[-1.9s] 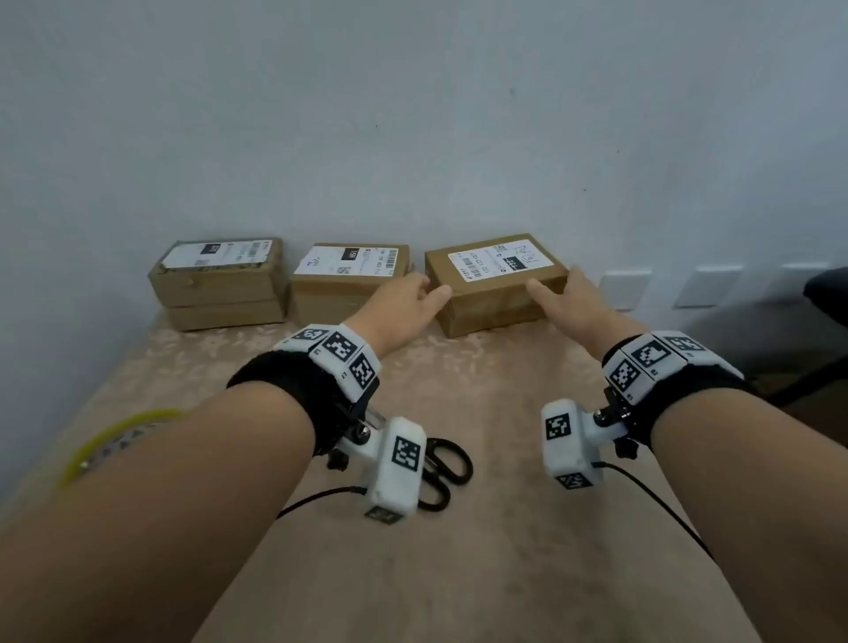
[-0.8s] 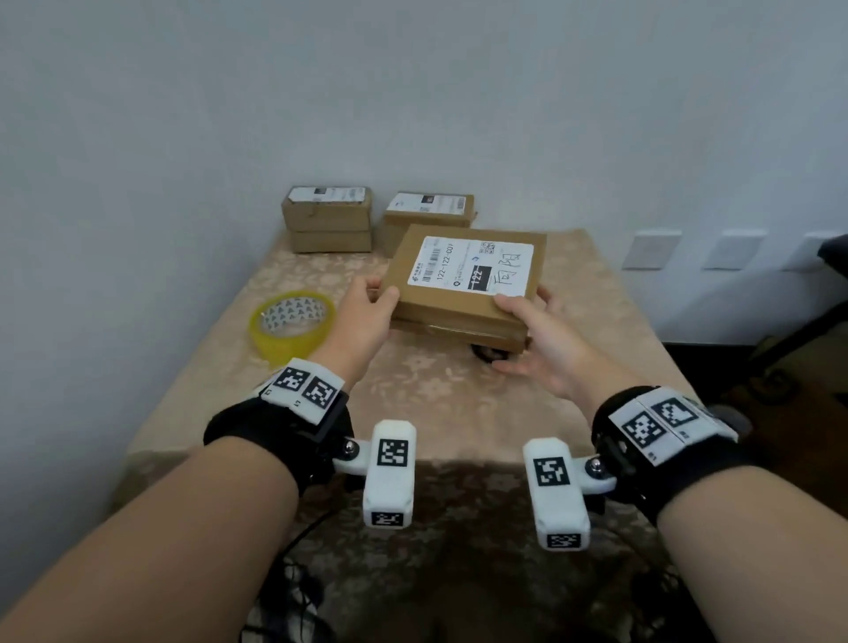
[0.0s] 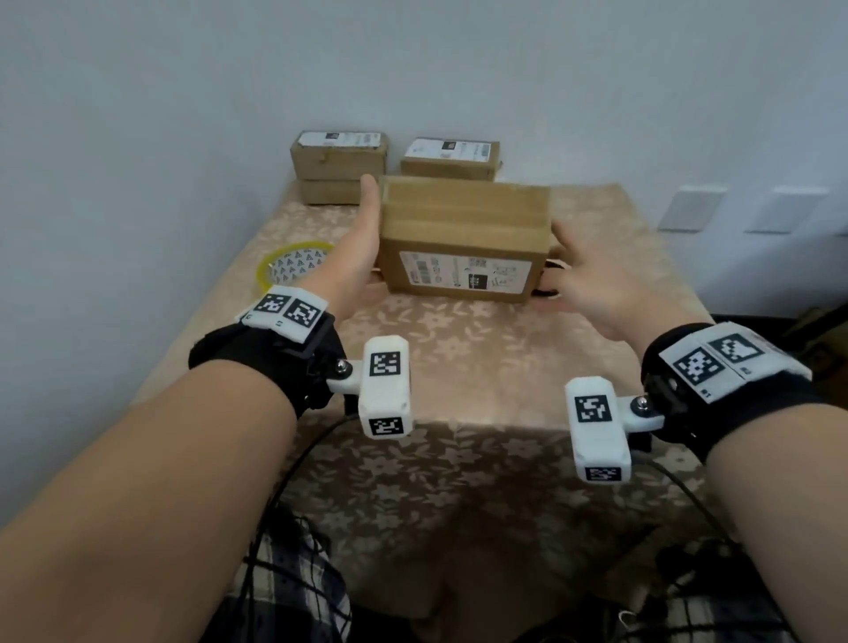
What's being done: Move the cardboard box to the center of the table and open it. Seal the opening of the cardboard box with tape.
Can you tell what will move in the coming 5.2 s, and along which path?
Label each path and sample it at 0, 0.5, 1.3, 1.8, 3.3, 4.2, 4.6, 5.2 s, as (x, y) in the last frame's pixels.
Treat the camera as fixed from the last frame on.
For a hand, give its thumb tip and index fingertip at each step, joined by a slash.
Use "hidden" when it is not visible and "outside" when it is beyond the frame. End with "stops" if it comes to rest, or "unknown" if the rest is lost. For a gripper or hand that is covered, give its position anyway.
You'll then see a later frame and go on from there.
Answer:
brown cardboard box: (464, 239) (443, 253) (434, 272) (436, 267) (456, 266) (442, 255) (457, 249) (457, 249)
yellow tape roll: (297, 269) (297, 269) (297, 269) (297, 269) (297, 269) (297, 269) (309, 269) (358, 238)
left hand: (371, 171)/(401, 207) (370, 200)/(397, 222) (470, 281)/(467, 251) (466, 282)/(483, 254) (473, 271)/(433, 261) (430, 275)/(419, 243) (364, 286)/(327, 263) (338, 210)/(350, 226)
right hand: (533, 280)/(523, 221) (521, 232)/(508, 251) (493, 271)/(488, 271) (486, 275)/(485, 276) (463, 255)/(504, 257) (460, 272)/(482, 228) (427, 276)/(413, 236) (463, 263)/(452, 212)

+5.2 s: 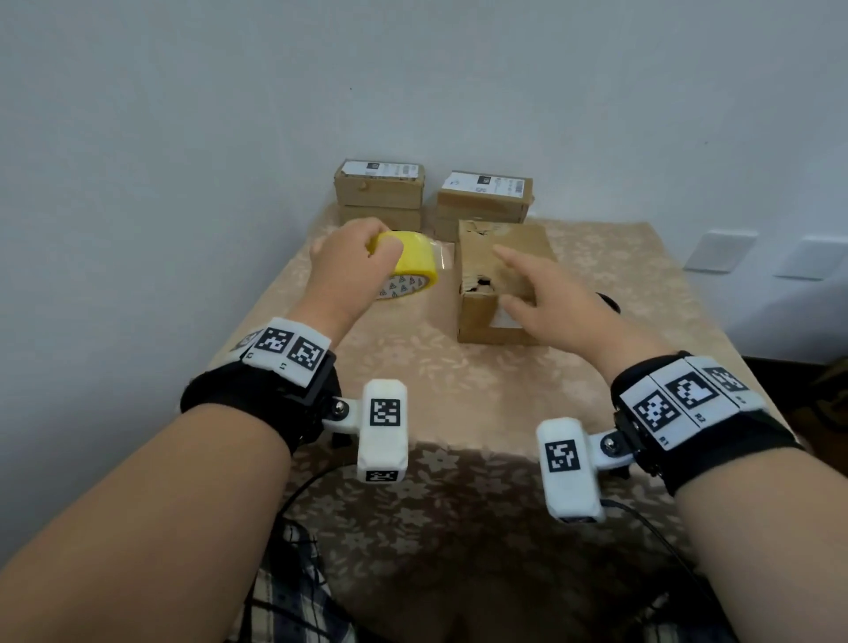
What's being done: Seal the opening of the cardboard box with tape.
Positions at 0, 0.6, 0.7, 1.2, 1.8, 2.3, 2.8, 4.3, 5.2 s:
brown cardboard box: (504, 278) (504, 278) (504, 278) (504, 278) (504, 278) (504, 278) (504, 278) (515, 278) (519, 287)
yellow tape roll: (401, 265) (421, 262) (422, 263) (422, 270) (417, 266) (418, 272) (424, 305) (415, 293) (401, 315)
left hand: (388, 239)/(396, 254) (416, 243)/(417, 249) (421, 246)/(419, 250) (429, 255)/(420, 255) (425, 220)/(406, 239) (441, 216)/(421, 248) (447, 245)/(429, 275) (428, 241)/(407, 266) (428, 272)/(405, 280)
right hand: (500, 295)/(491, 245) (449, 248)/(454, 273) (446, 249)/(457, 271) (446, 273)/(452, 270) (463, 249)/(464, 262) (506, 241)/(509, 253) (512, 258)/(514, 267) (446, 311)/(467, 253) (490, 261)/(491, 252)

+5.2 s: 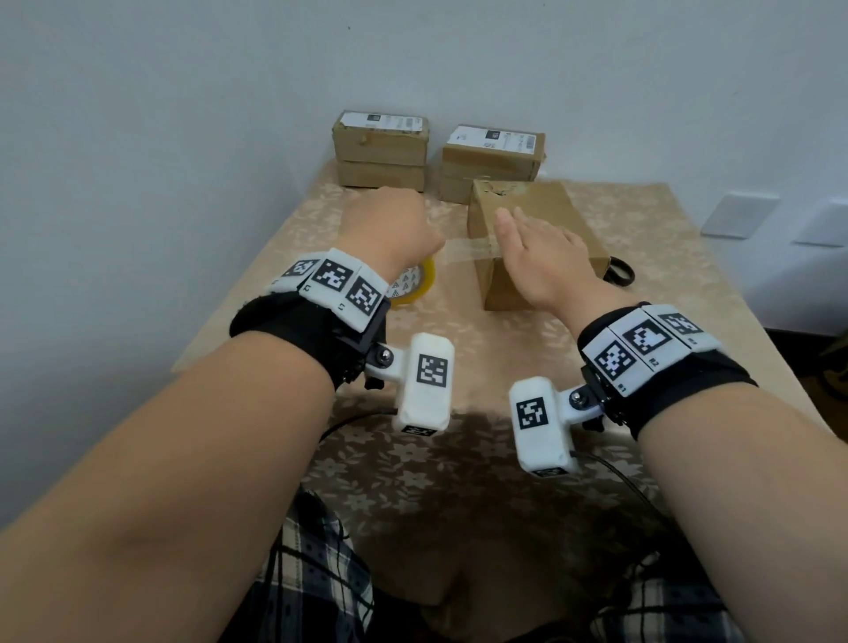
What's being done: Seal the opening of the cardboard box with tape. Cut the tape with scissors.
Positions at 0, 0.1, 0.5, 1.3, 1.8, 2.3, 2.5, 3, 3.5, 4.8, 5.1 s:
black-handled scissors: (616, 272) (616, 272) (616, 272) (616, 272) (604, 278) (596, 282) (601, 280) (508, 206) (470, 208) (562, 329) (530, 328)
left hand: (433, 230)/(409, 239) (434, 233)/(412, 241) (444, 214)/(416, 216) (451, 233)/(434, 245) (438, 222)/(422, 235) (459, 216)/(449, 232) (466, 231)/(449, 235) (458, 267)/(442, 234) (452, 269)/(441, 244) (457, 247)/(451, 254) (451, 239)/(436, 261)
right hand: (500, 217)/(501, 209) (498, 220)/(498, 227) (488, 236)/(504, 217) (477, 250)/(487, 207) (593, 223)/(585, 192) (594, 285)/(609, 281) (605, 278)/(620, 273) (497, 237)/(504, 213) (469, 231)/(495, 203) (524, 310)/(540, 356) (486, 307)/(506, 351)

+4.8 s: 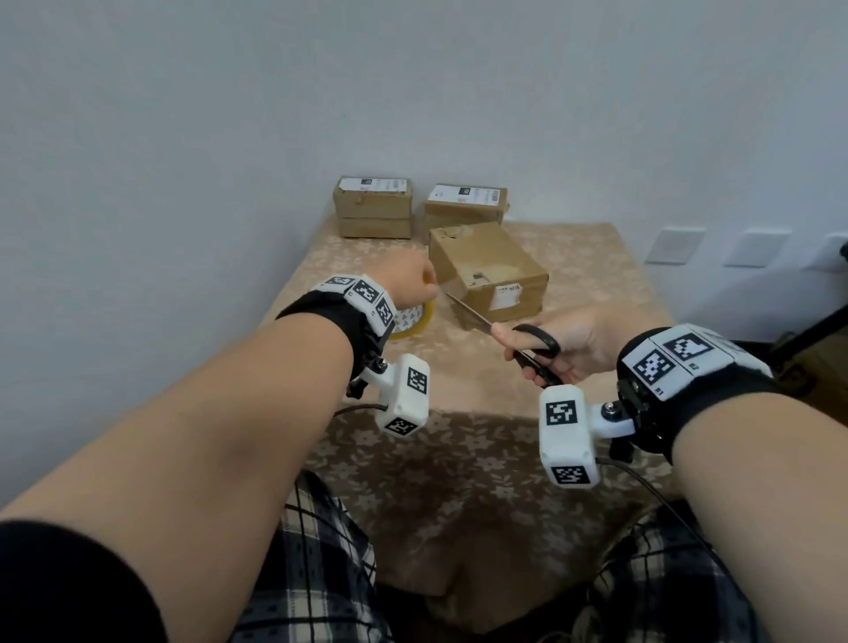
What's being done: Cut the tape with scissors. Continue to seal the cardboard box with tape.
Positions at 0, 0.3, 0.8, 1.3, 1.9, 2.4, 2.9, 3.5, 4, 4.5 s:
yellow tape roll: (408, 312) (406, 311) (406, 307) (407, 309) (406, 313) (403, 314) (391, 316) (396, 291) stops
black-handled scissors: (510, 338) (490, 339) (470, 332) (473, 330) (474, 330) (476, 326) (486, 322) (452, 336) stops
left hand: (438, 284)/(434, 290) (433, 278)/(422, 296) (436, 281)/(422, 284) (431, 286)/(419, 289) (429, 280)/(423, 283) (425, 280)/(425, 285) (415, 284)/(417, 292) (424, 264)/(424, 273) (416, 256)/(418, 264) (414, 259)/(416, 266)
right hand: (486, 328)/(504, 363) (460, 328)/(479, 361) (441, 309)/(456, 339) (441, 317)/(458, 336) (443, 318)/(465, 336) (445, 316)/(467, 338) (467, 351)/(511, 340) (445, 346)/(473, 340) (464, 277)/(473, 250) (466, 263)/(486, 272)

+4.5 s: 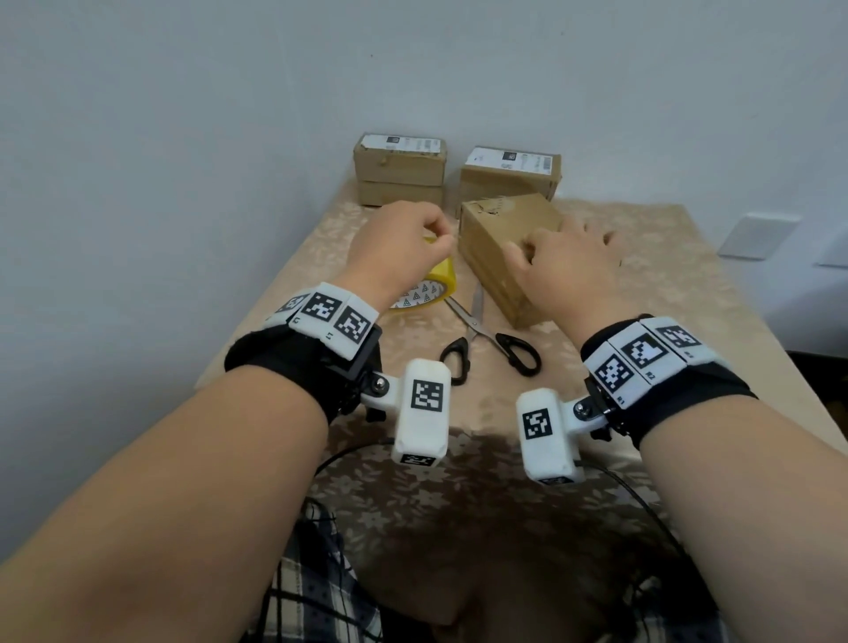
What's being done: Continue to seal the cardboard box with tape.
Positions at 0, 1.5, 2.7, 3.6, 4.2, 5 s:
brown cardboard box: (523, 255) (575, 276) (606, 266) (606, 266) (606, 266) (630, 274)
yellow tape roll: (421, 280) (451, 290) (466, 282) (479, 288) (495, 292) (500, 272)
left hand: (448, 234)/(450, 243) (485, 234)/(486, 245) (502, 214)/(501, 225) (527, 253)/(515, 226) (538, 252)/(530, 245) (524, 260)/(518, 223)
right hand: (513, 243)/(535, 255) (546, 257)/(611, 274) (500, 234)/(505, 251) (566, 207)/(572, 228) (565, 226)/(588, 212) (549, 277)/(555, 225)

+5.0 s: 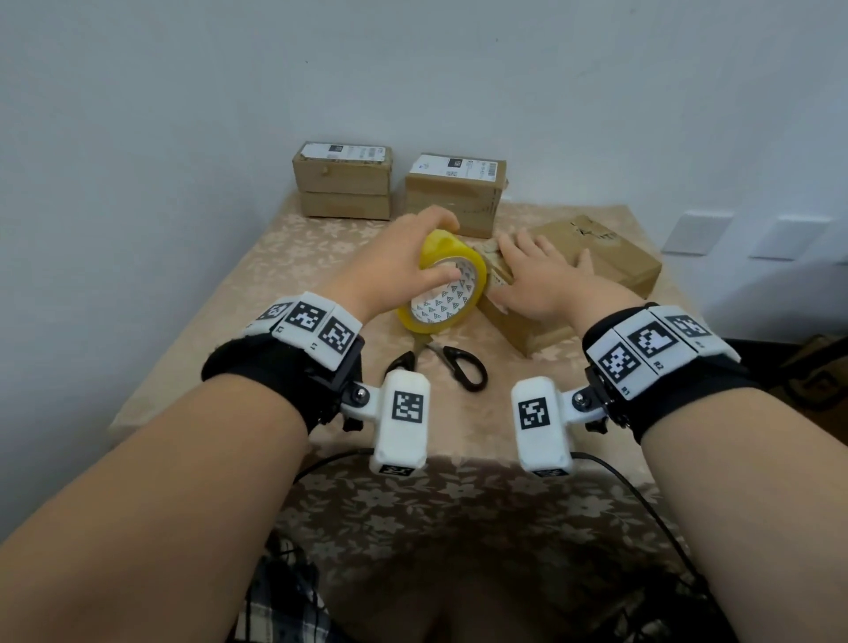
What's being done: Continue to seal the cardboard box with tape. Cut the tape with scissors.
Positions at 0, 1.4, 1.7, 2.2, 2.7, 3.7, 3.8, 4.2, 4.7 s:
yellow tape roll: (441, 284) (404, 290) (414, 286) (406, 282) (407, 283) (413, 307) (412, 308) (413, 316) (429, 305)
black-handled scissors: (435, 357) (435, 357) (435, 357) (435, 357) (426, 360) (592, 367) (600, 360) (544, 329) (532, 316)
left hand: (464, 270)/(457, 232) (450, 266)/(439, 247) (461, 266)/(450, 234) (443, 267)/(436, 220) (429, 269)/(431, 230) (436, 282)/(439, 253) (437, 284)/(438, 255) (454, 263)/(436, 261) (458, 271)/(434, 281)
right hand: (494, 285)/(498, 232) (478, 258)/(504, 226) (487, 259)/(511, 222) (497, 278)/(498, 242) (400, 350)/(450, 349) (551, 394)/(589, 385) (563, 374)/(599, 390) (501, 314)/(534, 359) (501, 302)/(524, 344)

